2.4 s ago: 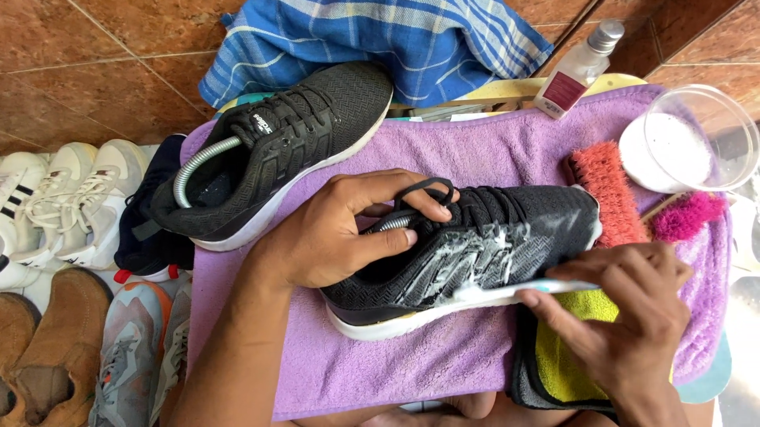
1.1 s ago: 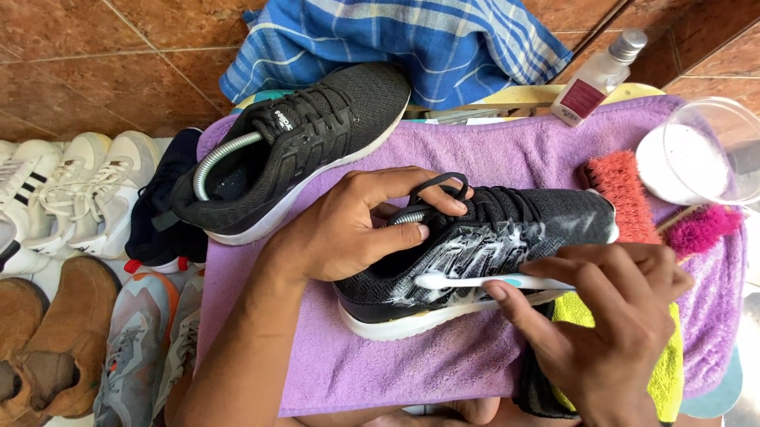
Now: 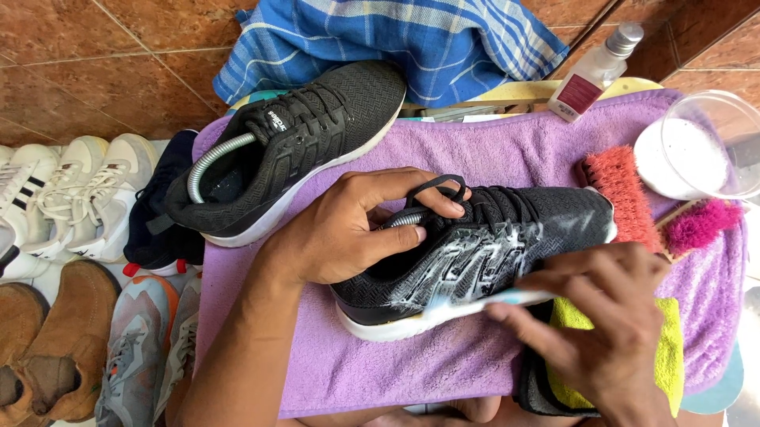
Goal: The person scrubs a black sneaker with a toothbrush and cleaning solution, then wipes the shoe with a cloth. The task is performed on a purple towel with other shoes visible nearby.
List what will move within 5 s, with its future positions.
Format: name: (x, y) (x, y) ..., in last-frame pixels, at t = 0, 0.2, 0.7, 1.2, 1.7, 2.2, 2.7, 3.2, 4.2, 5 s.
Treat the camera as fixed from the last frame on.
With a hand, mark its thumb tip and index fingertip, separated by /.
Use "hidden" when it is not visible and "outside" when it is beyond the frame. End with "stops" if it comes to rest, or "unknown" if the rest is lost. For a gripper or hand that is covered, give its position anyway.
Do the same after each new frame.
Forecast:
black sneaker with white sole: (477, 255) (477, 254) (474, 252) (464, 256) (470, 255) (470, 262) (473, 253) (473, 254) (472, 256) (478, 238)
white and blue toothbrush: (511, 298) (511, 273) (515, 263) (436, 289) (476, 277) (519, 254) (535, 341) (514, 329) stops
yellow and gray microfiber cloth: (594, 362) (594, 362) (594, 362) (594, 362) (594, 362) (594, 362) (594, 362) (594, 362) hidden (431, 314)
left hand: (419, 235)/(456, 211) (419, 235)/(457, 212) (420, 237)/(457, 211) (422, 240)/(462, 215) (422, 239)/(459, 216) (420, 236)/(457, 213) (410, 227)/(449, 203) (410, 226)/(448, 201) (414, 229)/(450, 204) (412, 217)/(443, 199)
right hand: (499, 299)/(530, 284) (492, 285)/(529, 278) (502, 269)/(544, 263) (455, 290)/(501, 265) (467, 280)/(516, 266) (501, 261)/(568, 252) (534, 349)/(536, 326) (591, 350)/(629, 265) unknown

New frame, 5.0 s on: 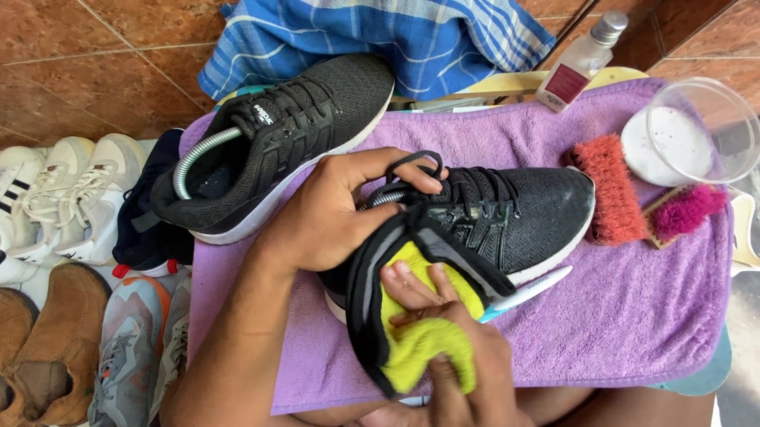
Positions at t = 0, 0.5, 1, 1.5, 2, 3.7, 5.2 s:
black sneaker with white sole: (469, 229) (463, 245) (458, 242) (467, 229) (461, 232) (464, 230) (473, 220)
yellow and gray microfiber cloth: (422, 302) (676, 193) (578, 229) (442, 318) (549, 312) hidden (640, 335)
left hand: (404, 210)/(434, 191) (405, 219)/(438, 196) (400, 210)/(434, 193) (394, 207)/(430, 186) (395, 208)/(427, 184) (398, 206)/(421, 177) (420, 228)/(437, 198)
right hand: (436, 351)/(399, 315) (676, 217)/(682, 181) (521, 276)/(544, 219) (391, 389)/(408, 282) (540, 291)/(516, 290) unknown

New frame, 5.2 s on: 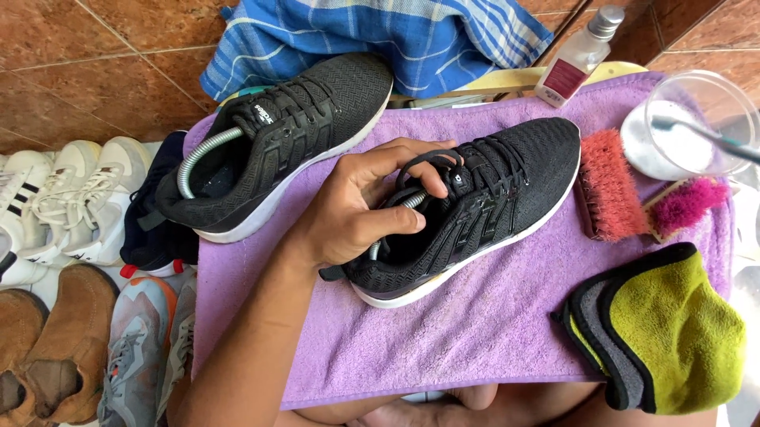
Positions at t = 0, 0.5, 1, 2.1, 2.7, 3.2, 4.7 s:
black sneaker with white sole: (473, 213) (468, 210) (465, 208) (446, 205) (450, 200) (448, 201) (446, 209)
white and blue toothbrush: hidden hidden (713, 160) (473, 237) (507, 209) (504, 194) (447, 238)
left hand: (420, 222)/(437, 193) (408, 206)/(423, 176) (411, 210)/(426, 177) (408, 206)/(429, 183) (405, 208)/(426, 183) (407, 209)/(428, 183) (414, 213)/(436, 186)

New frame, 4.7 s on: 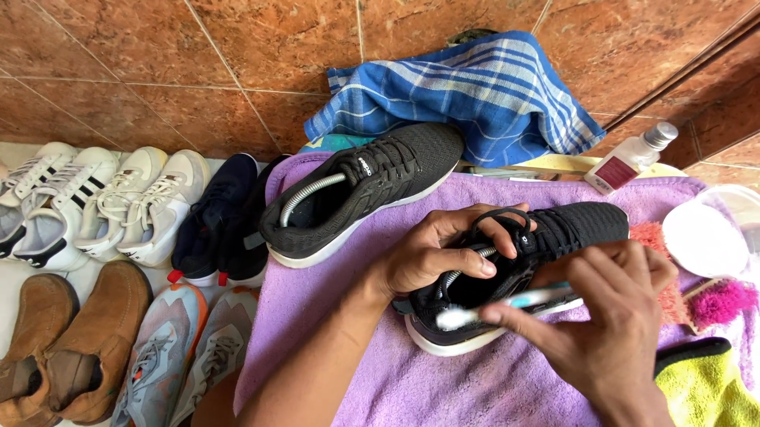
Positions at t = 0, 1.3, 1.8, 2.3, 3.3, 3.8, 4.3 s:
white and blue toothbrush: (525, 300) (521, 331) (565, 323) (521, 331) (532, 330) (582, 296) (562, 307)
right hand: (481, 316)/(539, 295) (484, 335)/(555, 321) (520, 331)/(583, 326) (485, 342)/(532, 327) (498, 333)/(538, 326) (542, 299)/(595, 300) (534, 304)/(589, 297)

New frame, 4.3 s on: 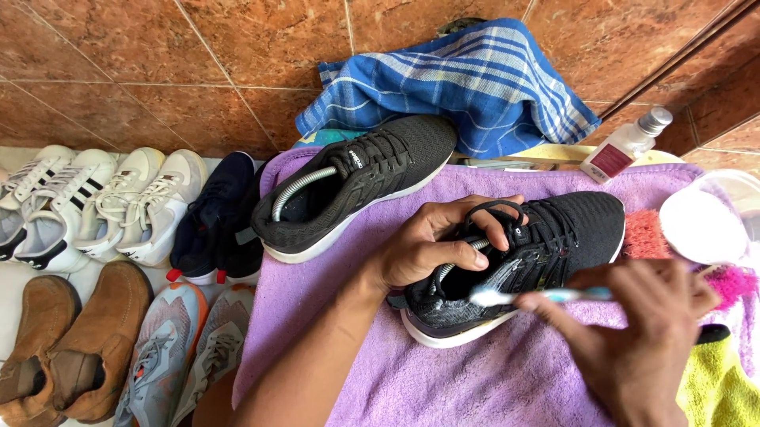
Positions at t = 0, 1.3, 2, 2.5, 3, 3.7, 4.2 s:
white and blue toothbrush: (556, 295) (517, 315) (516, 321) (505, 321) (530, 321) (523, 329) (561, 311)
left hand: (479, 265)/(501, 244) (484, 269)/(506, 252) (485, 268)/(505, 252) (485, 267)/(507, 251) (484, 266)/(506, 249) (486, 270)/(507, 254) (488, 273)/(509, 258)
right hand: (527, 293)/(583, 284) (476, 329)/(530, 315) (479, 325)/(536, 313) (466, 328)/(526, 314) (490, 328)/(544, 315) (494, 331)/(532, 317) (527, 315)/(571, 307)

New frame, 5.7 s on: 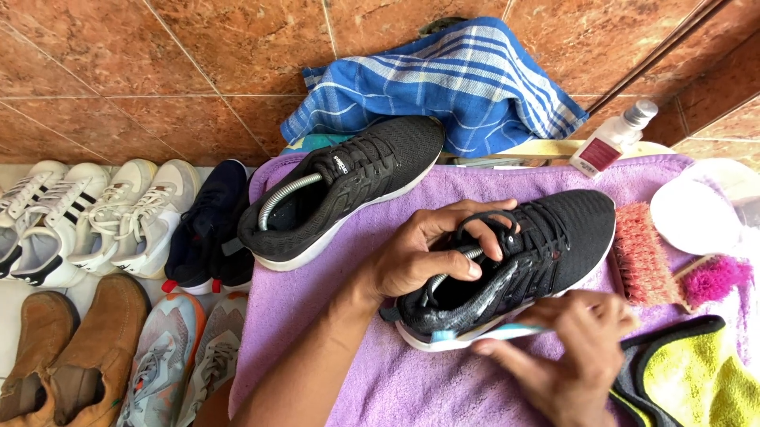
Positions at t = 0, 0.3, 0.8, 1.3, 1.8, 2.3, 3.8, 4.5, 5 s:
white and blue toothbrush: (511, 331) (511, 328) (515, 324) (501, 333) (516, 321) (504, 321) (506, 304) (526, 308) (553, 300)
left hand: (472, 273)/(493, 257) (473, 273)/(494, 257) (472, 271)/(493, 253) (471, 269)/(492, 251) (475, 273)/(496, 259) (464, 249)/(479, 232) (443, 233)/(494, 246) (441, 225)/(497, 249) (446, 231)/(497, 248)
right hand: (484, 339)/(531, 318) (483, 335)/(528, 315) (488, 337)/(528, 314) (458, 342)/(513, 327) (475, 328)/(525, 318) (469, 325)/(519, 316) (462, 312)/(517, 301) (485, 311)/(537, 303) (517, 299)/(564, 296)

